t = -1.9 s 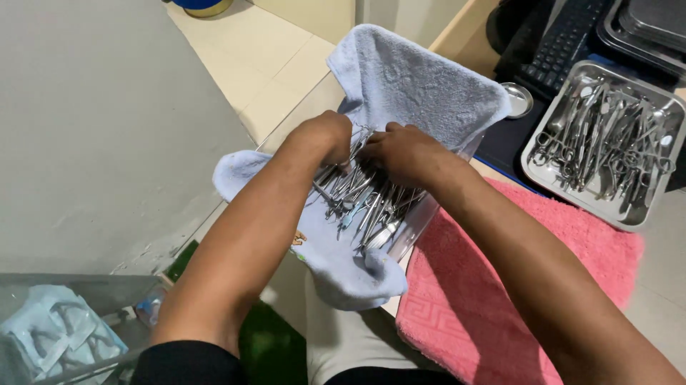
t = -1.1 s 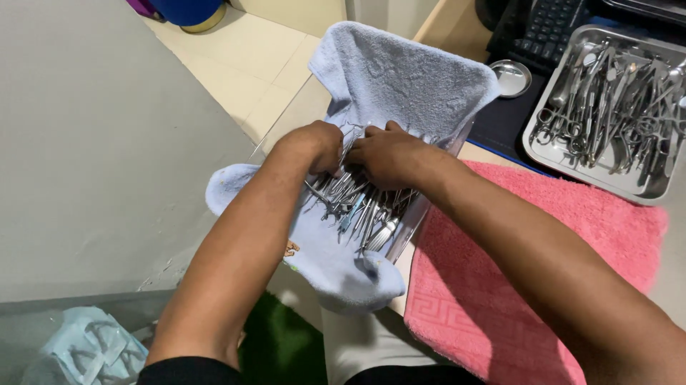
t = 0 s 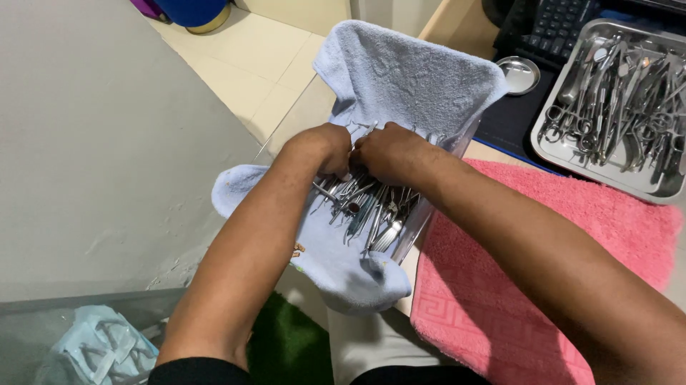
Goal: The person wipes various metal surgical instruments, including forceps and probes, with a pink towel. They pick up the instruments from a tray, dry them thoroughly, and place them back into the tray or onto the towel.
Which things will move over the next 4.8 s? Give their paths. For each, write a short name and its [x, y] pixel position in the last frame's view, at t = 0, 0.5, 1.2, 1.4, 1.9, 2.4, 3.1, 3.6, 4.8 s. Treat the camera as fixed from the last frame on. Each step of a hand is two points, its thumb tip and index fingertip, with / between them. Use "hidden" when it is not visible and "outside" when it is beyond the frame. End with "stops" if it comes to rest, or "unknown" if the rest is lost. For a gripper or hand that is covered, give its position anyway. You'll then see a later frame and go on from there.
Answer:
single-ended steel dental probe: hidden hidden hidden hidden hidden [384, 66] [368, 97] [350, 110] [509, 137]
single-ended steel dental probe: hidden hidden hidden hidden hidden [386, 66] [372, 91] [357, 94] [557, 133]
double-ended steel dental probe: hidden hidden hidden hidden hidden [385, 66] [377, 88] [386, 82] [568, 97]
double-ended steel dental scaler: hidden hidden hidden hidden hidden [385, 66] [380, 88] [390, 82] [568, 104]
left hand: [343, 182]/[332, 173] [341, 182]/[337, 181] [324, 146]/[327, 142] [319, 124]/[321, 117] [322, 93]/[324, 89] [360, 87]/[359, 70] [370, 79]/[369, 81] [360, 80]/[356, 83] [546, 97]/[540, 77]
right hand: [367, 169]/[361, 171] [365, 169]/[356, 170] [369, 151]/[368, 151] [379, 131]/[375, 128] [385, 111]/[384, 105] [385, 89]/[377, 91] [372, 102]/[370, 97] [379, 96]/[380, 99] [542, 122]/[526, 102]

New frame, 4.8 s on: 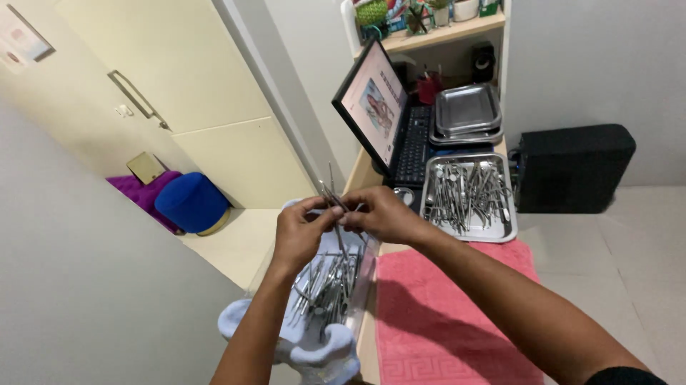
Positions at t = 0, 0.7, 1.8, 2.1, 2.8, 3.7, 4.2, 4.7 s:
pink towel: [456, 319] [456, 319] [456, 319] [456, 319] [456, 319] [456, 319] [461, 333] [469, 328]
single-ended steel dental probe: [338, 230] [444, 332] [440, 319] [440, 319] [440, 319] [440, 319] [440, 319] hidden
single-ended steel dental probe: [338, 222] [456, 320] [446, 309] [446, 309] [446, 309] [446, 309] [446, 309] hidden
double-ended steel dental probe: [343, 209] [470, 326] [463, 317] [463, 317] [463, 317] [463, 317] [463, 317] hidden
double-ended steel dental scaler: [345, 211] [477, 312] [474, 305] [474, 305] [474, 305] [474, 305] [474, 305] hidden
left hand: [337, 211]/[338, 204] [450, 309]/[444, 315] [428, 306]/[426, 302] [417, 303]/[421, 315] [431, 314]/[425, 295] [434, 330]/[415, 303] [411, 334]/[376, 318] [453, 328]/[460, 318]
right hand: [342, 220]/[337, 215] [465, 315]/[470, 307] [488, 289]/[487, 292] [503, 290]/[503, 316] [501, 294]/[495, 271] [500, 297]/[508, 276] [526, 314]/[521, 314] [492, 324]/[470, 309]

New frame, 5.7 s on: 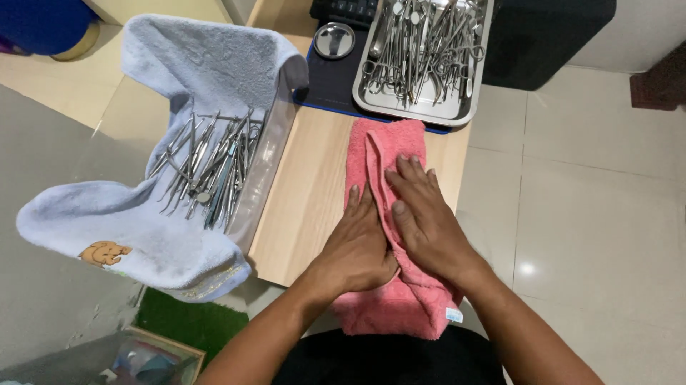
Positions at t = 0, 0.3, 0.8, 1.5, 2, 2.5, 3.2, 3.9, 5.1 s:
pink towel: [390, 230] [392, 226] [389, 224] [387, 220] [388, 223] [385, 230] [386, 227] [394, 224] [392, 210]
left hand: [397, 247]/[390, 194] [403, 251]/[394, 208] [396, 296]/[392, 218] [387, 219]/[387, 197] [391, 195]/[387, 155] [395, 196]/[386, 154] [395, 199]/[389, 159] [402, 221]/[379, 174] [418, 257]/[395, 202]
right hand: [392, 204]/[389, 171] [371, 211]/[383, 161] [391, 189]/[391, 153] [379, 230]/[395, 183] [372, 270]/[392, 224] [375, 285]/[382, 248] [378, 270]/[388, 233] [455, 232]/[481, 200] [392, 151]/[384, 145]

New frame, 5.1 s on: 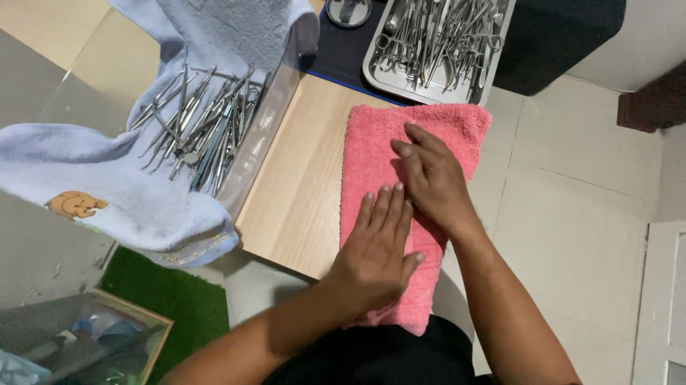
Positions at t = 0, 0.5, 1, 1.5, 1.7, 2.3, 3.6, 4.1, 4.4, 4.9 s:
pink towel: [399, 209] [398, 213] [404, 214] [410, 209] [405, 217] [398, 222] [367, 228] stops
double-ended steel dental probe: hidden hidden hidden hidden hidden hidden [382, 188] [382, 188] [381, 198] [379, 215]
double-ended steel dental scaler: hidden hidden hidden hidden hidden hidden [391, 204] [413, 203] [410, 191] [327, 206]
left hand: [419, 259]/[402, 202] [428, 321]/[411, 251] [412, 322]/[402, 278] [414, 284]/[401, 269] [426, 306]/[404, 277] [387, 282]/[375, 255] [383, 229]/[387, 215] [409, 230]/[412, 207] [410, 213]/[408, 196] [330, 215]/[321, 206]
right hand: [405, 149]/[396, 143] [391, 164]/[389, 149] [340, 188]/[355, 144] [352, 224]/[365, 179] [395, 195]/[397, 164] [372, 189]/[387, 156] [391, 211]/[400, 195] [415, 201]/[422, 186] [465, 173]/[494, 163] [371, 210]/[388, 220]

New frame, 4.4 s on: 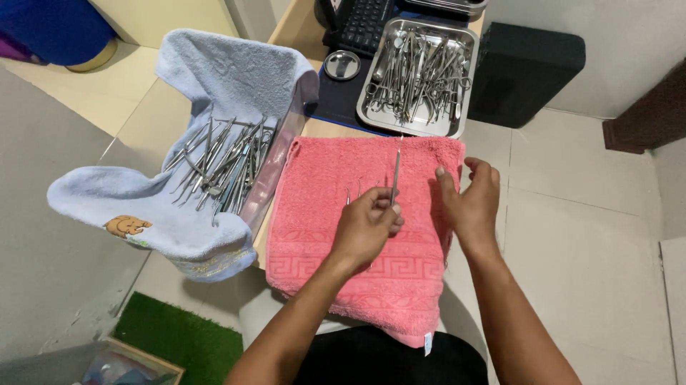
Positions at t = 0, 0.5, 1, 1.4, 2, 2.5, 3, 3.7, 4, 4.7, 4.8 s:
pink towel: [362, 233] [362, 233] [362, 233] [362, 233] [362, 233] [362, 233] [361, 226] [348, 221] stops
double-ended steel dental probe: [374, 201] [373, 217] [373, 220] [374, 218] [378, 216] [377, 217] [383, 188] [378, 196] [381, 196] [380, 185] [378, 184]
double-ended steel dental scaler: [394, 187] [319, 202] [310, 186] stops
left hand: [397, 209]/[396, 195] [328, 214]/[320, 206] [354, 215]/[342, 210] [338, 213]/[332, 200] [353, 217]/[345, 204] [349, 210]/[347, 198] [385, 204]/[383, 187] [375, 198]/[380, 191] [378, 198]/[380, 196] [372, 198]/[370, 189] [372, 198]/[370, 190]
right hand: [442, 171]/[465, 160] [363, 207]/[379, 217] [365, 208]/[376, 217] [368, 208]/[379, 217] [381, 204]/[385, 212] [380, 204]/[385, 212] [441, 156]/[461, 151] [380, 186]/[378, 174] [382, 167]/[375, 169] [396, 154]/[388, 144] [397, 151]/[392, 141]

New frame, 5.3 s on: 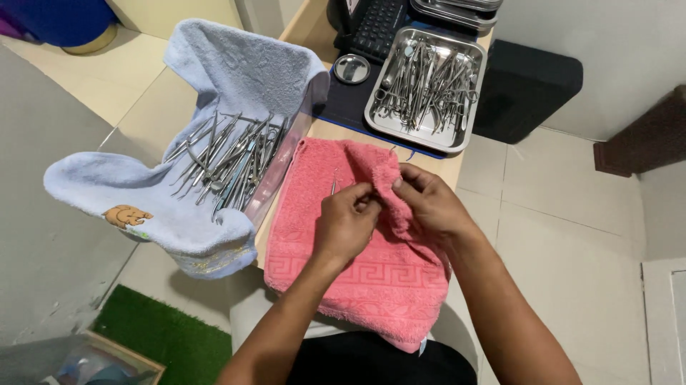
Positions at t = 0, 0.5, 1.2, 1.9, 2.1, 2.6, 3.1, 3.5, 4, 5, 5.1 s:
pink towel: [356, 242] [360, 247] [361, 250] [365, 250] [361, 253] stops
double-ended steel dental probe: [375, 192] [373, 188] [362, 189] [352, 177] [348, 172] [355, 170] [342, 168] [328, 163] [353, 172] [350, 175] [339, 171]
left hand: [382, 198]/[381, 189] [378, 202]/[380, 188] [376, 178]/[375, 185] [336, 153]/[342, 162] [332, 154]/[340, 161] [362, 167]/[360, 147] [333, 161]/[326, 137] [321, 158]/[317, 136] [360, 172]/[353, 149] [360, 181]/[362, 169] [349, 174]/[349, 158]
right hand: [397, 176]/[384, 166] [396, 183]/[384, 176] [385, 208]/[386, 194] [418, 187]/[408, 172] [387, 208]/[377, 199] [395, 207]/[381, 203] [411, 194]/[397, 180] [410, 192]/[397, 182] [392, 214]/[387, 208] [389, 214]/[385, 209] [399, 204]/[392, 201]

